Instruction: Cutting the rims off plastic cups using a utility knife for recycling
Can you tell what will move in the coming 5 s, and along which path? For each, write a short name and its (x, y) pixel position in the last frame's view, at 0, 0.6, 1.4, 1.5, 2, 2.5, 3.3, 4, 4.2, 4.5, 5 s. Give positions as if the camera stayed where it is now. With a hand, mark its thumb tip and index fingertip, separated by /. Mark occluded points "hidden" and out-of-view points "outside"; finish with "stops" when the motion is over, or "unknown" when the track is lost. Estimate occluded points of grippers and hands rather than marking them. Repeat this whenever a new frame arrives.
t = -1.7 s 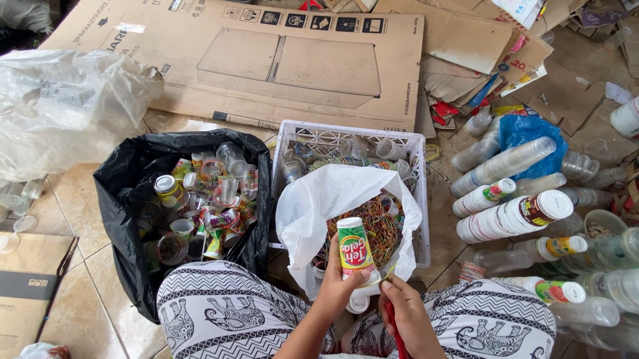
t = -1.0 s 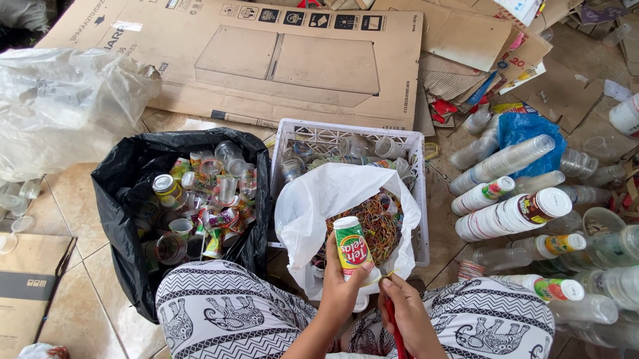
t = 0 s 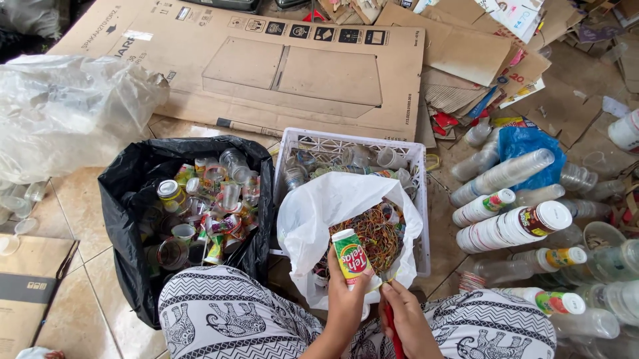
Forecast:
Teh Gelas plastic cup: (352, 258) (358, 256) (372, 260) (373, 263) (327, 253) (329, 255) (362, 258) (355, 248) (358, 249) (360, 252) (348, 252)
red utility knife: (391, 321) (397, 321) (398, 303) (400, 305) (404, 318) (408, 308) (394, 312) (389, 319) (392, 320) (391, 323) (383, 323)
left hand: (368, 273)/(339, 243) (373, 270)/(344, 239) (389, 274)/(355, 239) (391, 276)/(356, 242) (346, 262)/(308, 239) (350, 266)/(312, 239) (360, 278)/(344, 237) (353, 268)/(350, 233) (359, 266)/(347, 235) (365, 272)/(347, 237) (355, 269)/(335, 236)
right hand: (386, 288)/(378, 300) (394, 280)/(387, 295) (403, 281)/(399, 300) (405, 282)/(400, 297) (401, 275)/(390, 285) (392, 273)/(396, 282) (398, 283)/(392, 274) (387, 287)/(376, 288) (388, 285)/(377, 286) (388, 288)/(377, 279) (380, 291)/(367, 287)

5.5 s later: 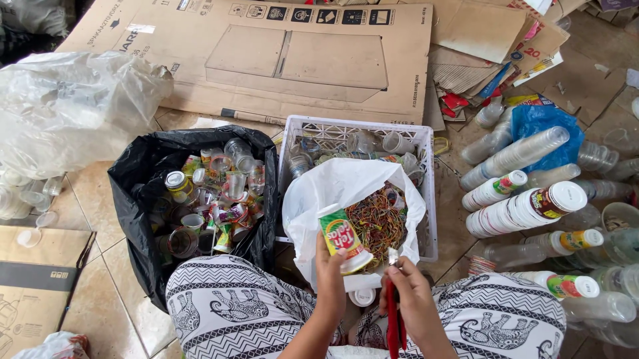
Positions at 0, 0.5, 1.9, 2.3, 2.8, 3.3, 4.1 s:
Teh Gelas plastic cup: (342, 237) (355, 241) (336, 235) (337, 237) (336, 245) (343, 252) (348, 252)
red utility knife: (392, 307) (400, 300) (392, 282) (393, 282) (392, 284) (392, 284) (401, 283)
left hand: (348, 256)/(335, 221) (356, 256)/(356, 234) (353, 257)/(326, 224) (355, 255)/(325, 226) (348, 260)/(329, 234) (354, 272)/(343, 246) (353, 275)/(349, 245)
right hand: (391, 270)/(383, 271) (384, 277)/(390, 253) (373, 277)/(376, 254) (371, 275)/(376, 254) (369, 278)/(375, 259) (375, 282)/(380, 263) (384, 278)/(386, 261)

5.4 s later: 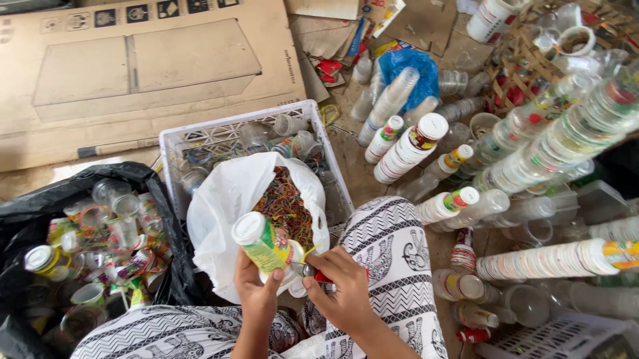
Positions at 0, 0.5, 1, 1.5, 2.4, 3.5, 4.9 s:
Teh Gelas plastic cup: (267, 246) (254, 257) (249, 282) (250, 293) (256, 280) (251, 273) (256, 286)
red utility knife: (324, 275) (314, 282) (315, 284) (310, 290) (317, 285) (321, 283) (317, 287)
left hand: (286, 270)/(262, 232) (270, 284)/(250, 235) (269, 285)/(243, 258) (269, 292)/(237, 274) (258, 293)/(244, 251) (245, 288)/(236, 246) (266, 287)/(241, 265)
right hand: (304, 279)/(306, 261) (293, 290)/(293, 266) (290, 292)/(291, 268) (289, 298)/(286, 273) (300, 291)/(297, 272) (306, 291)/(302, 271) (297, 295)/(298, 275)

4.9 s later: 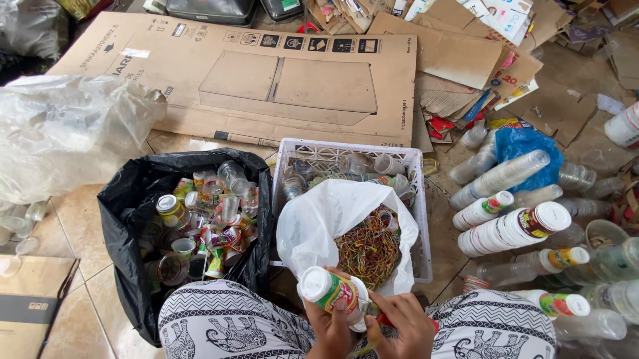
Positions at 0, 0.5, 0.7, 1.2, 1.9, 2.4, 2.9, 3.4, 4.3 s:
Teh Gelas plastic cup: (332, 292) (330, 292) (325, 290) (332, 288) (333, 293) (321, 290) (331, 292) (325, 293) (342, 305)
left hand: (342, 297)/(325, 268) (349, 299)/(324, 263) (341, 294)/(312, 260) (342, 295)/(321, 258) (346, 301)/(320, 263) (330, 295)/(308, 261) (334, 301)/(320, 261) (341, 307)/(318, 266) (363, 318)/(341, 281)
right hand: (366, 316)/(370, 298) (367, 330)/(371, 307) (370, 328)/(379, 301) (369, 326)/(383, 295) (367, 326)/(373, 301) (362, 323)/(367, 302) (367, 320)/(373, 301) (370, 319)/(368, 303) (373, 310)/(370, 303)

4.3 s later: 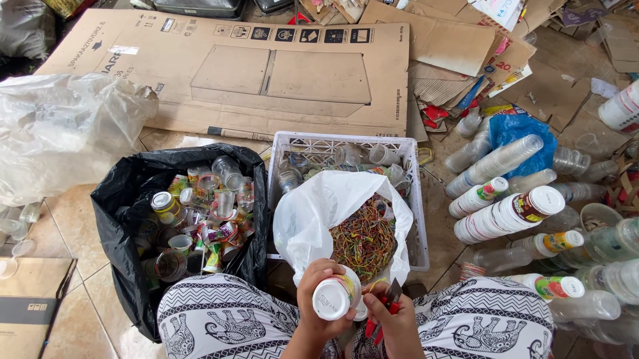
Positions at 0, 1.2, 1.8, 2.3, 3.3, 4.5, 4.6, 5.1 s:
Teh Gelas plastic cup: (335, 293) (320, 288) (315, 286) (331, 289) (327, 299) (304, 275) (311, 270) (318, 272)
red utility knife: (382, 310) (371, 310) (372, 306) (377, 305) (382, 308) (394, 267) (390, 278) (377, 291)
left hand: (356, 306)/(334, 270) (332, 297)/(315, 265) (320, 290)/(305, 261) (341, 294)/(324, 265) (337, 302)/(318, 276) (291, 268)/(306, 260) (300, 263)/(312, 258) (331, 276)/(314, 251)
right hand: (369, 299)/(366, 292) (356, 308)/(358, 301) (357, 305)/(362, 298) (365, 294)/(363, 292) (369, 296)/(363, 302) (368, 261)/(385, 235) (368, 273)/(359, 268) (352, 284)/(357, 292)

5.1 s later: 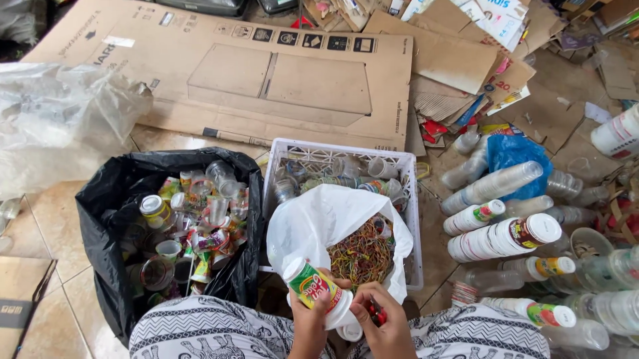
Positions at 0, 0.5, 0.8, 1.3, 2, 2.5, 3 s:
Teh Gelas plastic cup: (316, 289) (306, 285) (334, 293) (369, 328) hidden hidden hidden
red utility knife: (376, 312) (368, 333) (392, 319) (391, 326) (398, 330) (380, 321) (378, 321)
left hand: (330, 294)/(312, 265) (333, 284)/(283, 259) (358, 305)/(336, 271) (374, 347)/(367, 312) (351, 356)/(360, 315) (348, 352)/(356, 322) (372, 348)/(368, 312)
right hand: (351, 304)/(355, 312) (357, 319)/(356, 323) (388, 288)/(381, 308) (367, 326)/(364, 315) (382, 314)/(379, 315) (365, 313)/(362, 317) (365, 304)/(365, 318)

